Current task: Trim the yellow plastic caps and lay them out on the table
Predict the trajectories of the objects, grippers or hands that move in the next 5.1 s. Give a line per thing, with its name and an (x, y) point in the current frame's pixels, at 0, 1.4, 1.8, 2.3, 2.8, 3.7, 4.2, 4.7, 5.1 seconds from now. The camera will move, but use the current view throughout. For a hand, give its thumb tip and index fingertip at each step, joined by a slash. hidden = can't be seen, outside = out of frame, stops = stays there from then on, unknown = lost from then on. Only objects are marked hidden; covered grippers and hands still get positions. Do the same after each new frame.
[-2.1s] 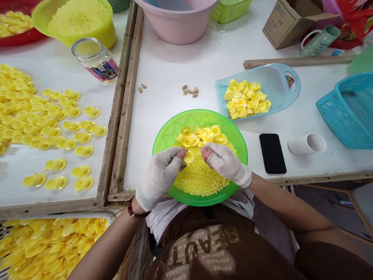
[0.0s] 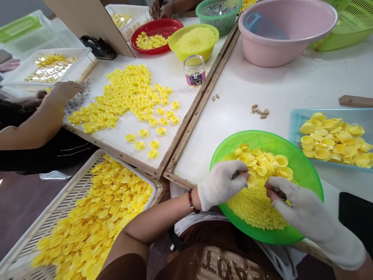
yellow plastic cap: hidden (249, 164) (254, 170) (260, 181) (258, 174) (251, 177) hidden hidden hidden
left hand: (250, 175)/(252, 175) (245, 160)/(248, 155) (245, 169)/(252, 168) (251, 178)/(258, 179) (253, 172)/(253, 171) (249, 177)/(248, 177) unknown
right hand: (270, 192)/(264, 192) (241, 192)/(243, 184) (282, 161)/(277, 178) (316, 155)/(293, 170) (264, 185)/(262, 172) (263, 187)/(260, 188) (259, 182)/(253, 177) (246, 158)/(242, 155) (250, 166)/(249, 159)

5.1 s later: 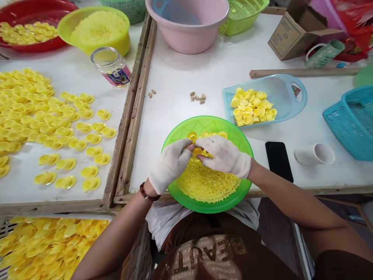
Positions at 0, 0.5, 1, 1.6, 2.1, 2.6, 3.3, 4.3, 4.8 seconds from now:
yellow plastic cap: (197, 151) (198, 155) (207, 166) (176, 155) (2, 185) (20, 184) stops
yellow plastic cap: hidden hidden hidden hidden hidden hidden (190, 154) (207, 165) (199, 163)
left hand: (192, 146)/(195, 149) (197, 149)/(195, 155) (208, 159)/(205, 165) (169, 152)/(170, 156) outside (114, 146)/(115, 141) (189, 151)/(187, 156) (205, 159)/(202, 169) (198, 159)/(195, 162)
right hand: (198, 155)/(196, 149) (200, 174)/(206, 181) (220, 125)/(217, 144) (210, 166)/(209, 168) (203, 149)/(202, 152) (191, 142)/(192, 142) (196, 185)/(203, 186) (230, 130)/(220, 150) (212, 155)/(217, 164)

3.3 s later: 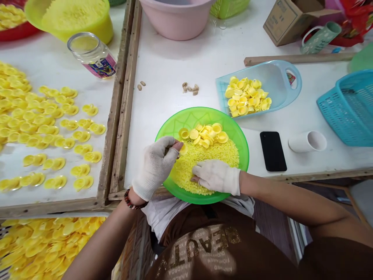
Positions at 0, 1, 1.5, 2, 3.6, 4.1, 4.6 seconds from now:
yellow plastic cap: (183, 148) (200, 158) (192, 156) (9, 177) hidden hidden hidden
left hand: (181, 144)/(179, 150) (198, 152)/(195, 162) (190, 152)/(189, 155) (7, 166)/(16, 175) (6, 160)/outside (170, 145)/(169, 141) (179, 151)/(182, 145)
right hand: (191, 179)/(198, 178) (221, 120)/(213, 141) (205, 147)/(210, 156) (210, 166)/(205, 175) (195, 138)/(196, 139) (185, 143)/(187, 144) (190, 178)/(202, 183)

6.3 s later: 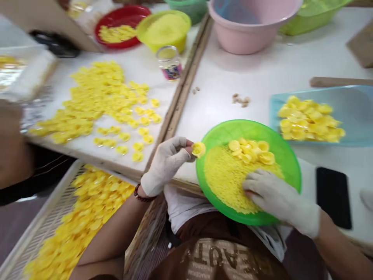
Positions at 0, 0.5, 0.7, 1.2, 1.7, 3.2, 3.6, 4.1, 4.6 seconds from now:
yellow plastic cap: hidden hidden hidden hidden (228, 151) (174, 146) (125, 160) (118, 158) (122, 159)
yellow plastic cap: hidden hidden hidden hidden hidden hidden hidden (230, 154) (223, 157)
right hand: (246, 188)/(247, 195) (244, 151)/(241, 153) (241, 143)/(238, 143) (236, 143)/(232, 144) (225, 185)/(229, 188) (243, 157)/(238, 157) (240, 150)/(241, 154) (238, 152)/(237, 153) (229, 154)/(228, 159)

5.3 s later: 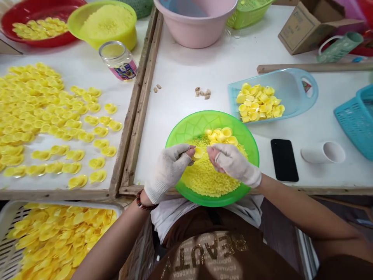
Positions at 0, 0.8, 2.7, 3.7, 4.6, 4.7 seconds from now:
yellow plastic cap: (198, 153) (209, 159) (42, 181) stops
yellow plastic cap: hidden hidden (210, 141) (196, 149) (211, 154) (210, 153)
left hand: (198, 150)/(199, 153) (212, 155)/(209, 160) (206, 143)/(209, 143) (193, 152)/(195, 150) (208, 156)/(203, 153) (209, 155)/(203, 153)
right hand: (206, 151)/(218, 163) (222, 136)/(222, 149) (221, 144)/(215, 137) (211, 161)/(218, 168) (219, 151)/(223, 152) (217, 158)/(214, 153)

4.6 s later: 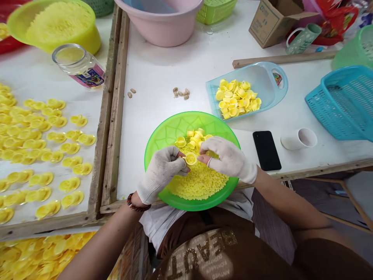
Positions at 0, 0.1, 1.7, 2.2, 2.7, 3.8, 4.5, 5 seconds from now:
yellow plastic cap: (191, 159) (191, 158) outside hidden hidden hidden hidden hidden
yellow plastic cap: hidden hidden hidden hidden hidden (199, 144) (201, 161) (200, 158)
left hand: (189, 161)/(183, 159) (189, 161)/(183, 159) outside unknown
right hand: (198, 155)/(203, 155) (198, 162)/(195, 157) (204, 175)/(202, 177) (204, 173)/(202, 174) (202, 164)/(201, 166) (211, 134)/(214, 143) (213, 113)/(207, 131) (222, 112)/(215, 130)

